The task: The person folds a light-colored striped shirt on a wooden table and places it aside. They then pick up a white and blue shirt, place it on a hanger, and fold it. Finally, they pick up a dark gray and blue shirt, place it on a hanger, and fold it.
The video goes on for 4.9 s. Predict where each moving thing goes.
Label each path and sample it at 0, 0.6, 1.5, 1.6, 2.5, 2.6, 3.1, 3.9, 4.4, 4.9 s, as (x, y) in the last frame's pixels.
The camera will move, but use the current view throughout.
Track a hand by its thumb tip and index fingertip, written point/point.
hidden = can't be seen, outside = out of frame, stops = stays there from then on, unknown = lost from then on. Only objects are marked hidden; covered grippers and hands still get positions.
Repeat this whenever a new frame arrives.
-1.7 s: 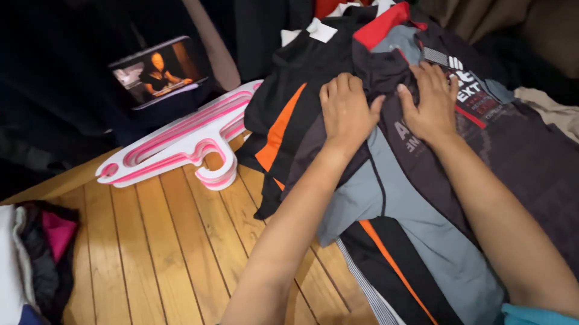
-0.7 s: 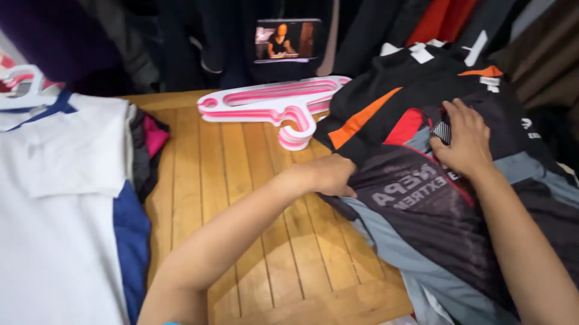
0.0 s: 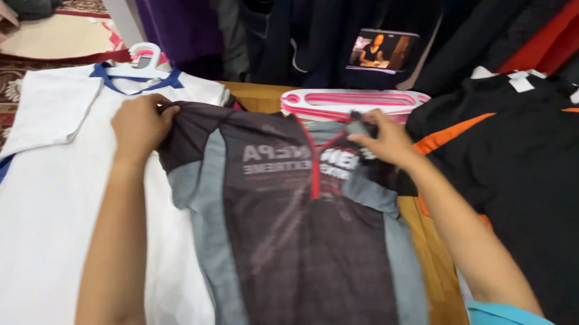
dark gray and blue NEPA zip shirt: (303, 239) (279, 232) (287, 238) (287, 239) (294, 206) (293, 201) (292, 182) (298, 181) (298, 180) (298, 185)
left hand: (176, 110)/(169, 106) (279, 206)/(267, 172) (261, 191)/(253, 185) (257, 188)/(250, 182) (266, 199)/(259, 189) (262, 189)/(259, 176) (299, 194)/(294, 184) (293, 242)/(296, 226) (303, 205)/(304, 201) (278, 192)/(283, 188)
right hand: (352, 137)/(364, 119) (311, 213)/(312, 183) (336, 205)/(331, 190) (338, 203)/(335, 194) (344, 204)/(335, 195) (342, 187)/(332, 184) (313, 206)/(313, 182) (337, 236)/(330, 217) (333, 227)/(329, 211) (362, 185)/(347, 181)

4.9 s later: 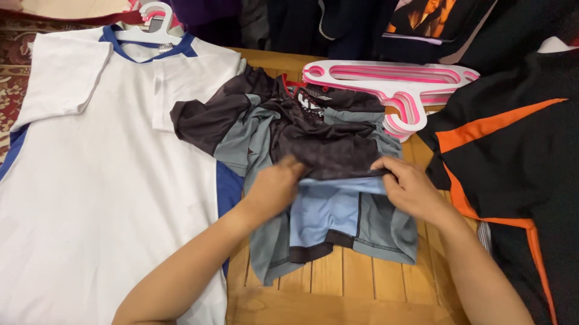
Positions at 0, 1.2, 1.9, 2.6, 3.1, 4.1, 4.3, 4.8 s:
dark gray and blue NEPA zip shirt: (317, 172) (315, 183) (320, 197) (323, 213) (324, 203) (321, 197) stops
left hand: (295, 178)/(300, 174) (293, 186)/(301, 170) (300, 198)/(315, 178) (304, 215)/(322, 191) (255, 160)/(264, 134) (310, 173)/(320, 152) (307, 179)/(312, 153) (296, 169)/(304, 150)
right hand: (389, 176)/(372, 170) (346, 196)/(342, 173) (342, 205)/(341, 179) (347, 223)/(332, 198) (394, 175)/(398, 157) (375, 177)/(371, 160) (386, 169)/(383, 148) (409, 134)/(413, 116)

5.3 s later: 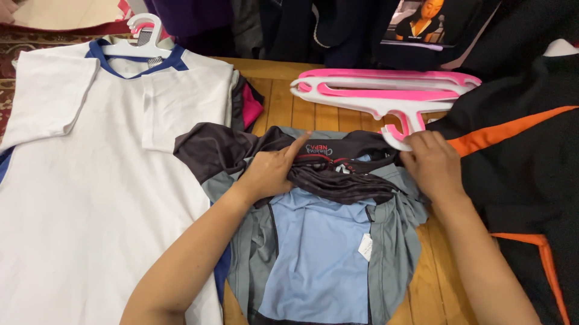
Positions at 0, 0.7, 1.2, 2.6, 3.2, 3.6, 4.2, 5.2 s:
white plastic hanger: (385, 96) (357, 153) (338, 167) (339, 254) (345, 236) (347, 221) (369, 186) (367, 166)
left hand: (289, 179)/(307, 131) (286, 168)/(292, 153) (288, 160)/(287, 148) (297, 172)/(302, 153) (287, 184)/(301, 159) (312, 208)/(333, 175) (283, 149)/(296, 139) (297, 277)/(287, 262)
right hand: (405, 150)/(407, 143) (364, 187)/(364, 153) (396, 173)/(402, 184) (350, 249)/(336, 211) (358, 226)/(352, 199) (356, 213)/(375, 181) (380, 184)/(382, 154) (397, 169)/(391, 135)

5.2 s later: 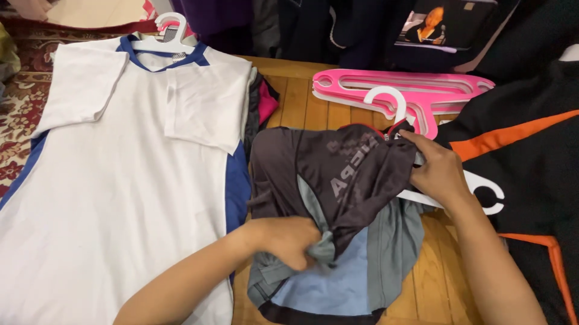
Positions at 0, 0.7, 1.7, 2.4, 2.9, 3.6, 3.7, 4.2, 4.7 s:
dark gray and blue NEPA zip shirt: (335, 208) (330, 218) (328, 208) (318, 199) (317, 204) (319, 215) (318, 214) (320, 215) (317, 200)
white plastic hanger: (378, 162) (364, 166) (322, 149) (289, 132) (292, 140) (302, 159) (298, 155) (298, 156) (279, 128)
left hand: (307, 263)/(298, 249) (289, 154)/(293, 142) (265, 149)/(248, 134) (239, 143)/(223, 133) (247, 148)/(236, 133) (252, 154)/(247, 139) (252, 152)/(244, 137) (252, 152)/(243, 137) (238, 137)/(225, 129)
right hand: (408, 165)/(403, 133) (386, 170)/(387, 143) (447, 141)/(445, 125) (350, 194)/(349, 188) (331, 213)/(333, 206) (378, 154)/(377, 155) (385, 156)/(384, 156) (385, 155)/(383, 153) (338, 204)/(339, 186)

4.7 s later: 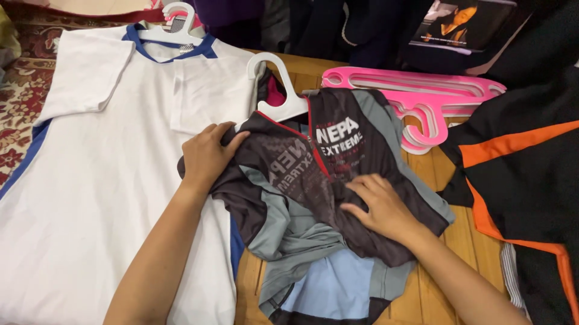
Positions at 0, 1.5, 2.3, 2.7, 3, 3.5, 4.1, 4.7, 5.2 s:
dark gray and blue NEPA zip shirt: (324, 200) (329, 238) (330, 229) (331, 232) (331, 233) (332, 234) (331, 232) (331, 233) (329, 227)
white plastic hanger: (289, 126) (339, 162) (346, 150) stops
left hand: (246, 134)/(233, 124) (293, 149)/(287, 120) (286, 108)/(299, 104) (302, 112)/(309, 112) (298, 144)/(301, 128) (297, 136)/(299, 138) (298, 133)/(295, 129) (275, 138)/(282, 136) (265, 127)/(281, 103)
right hand: (345, 205)/(347, 187) (390, 165)/(388, 148) (379, 157)/(378, 144) (366, 165)/(371, 145) (384, 160)/(383, 149) (367, 168)/(377, 140) (407, 134)/(400, 150) (392, 136)/(379, 145) (401, 138)/(387, 143)

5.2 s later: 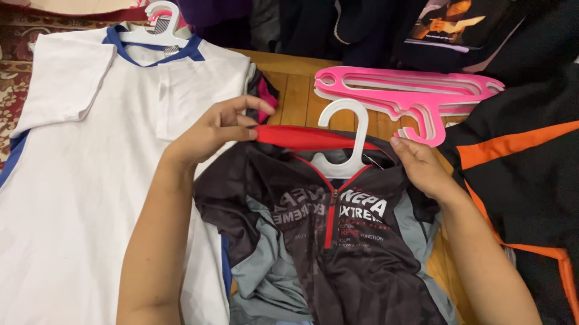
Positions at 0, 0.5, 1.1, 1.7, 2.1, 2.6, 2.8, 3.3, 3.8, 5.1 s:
left hand: (255, 136)/(271, 109) (257, 136)/(280, 137) (276, 151)/(284, 148) (269, 174)/(270, 159) (278, 164)/(288, 165) (301, 169)/(301, 153) (302, 171)/(300, 152) (309, 174)/(314, 154) (307, 163)/(307, 158) (354, 166)/(365, 157)
right hand: (398, 140)/(384, 145) (388, 142)/(372, 149) (383, 143)/(385, 159) (378, 147)/(382, 161) (377, 150)/(380, 161) (377, 146)/(379, 156) (382, 144)/(381, 147) (369, 166)/(372, 158) (369, 159)/(372, 160) (411, 181)/(412, 165)

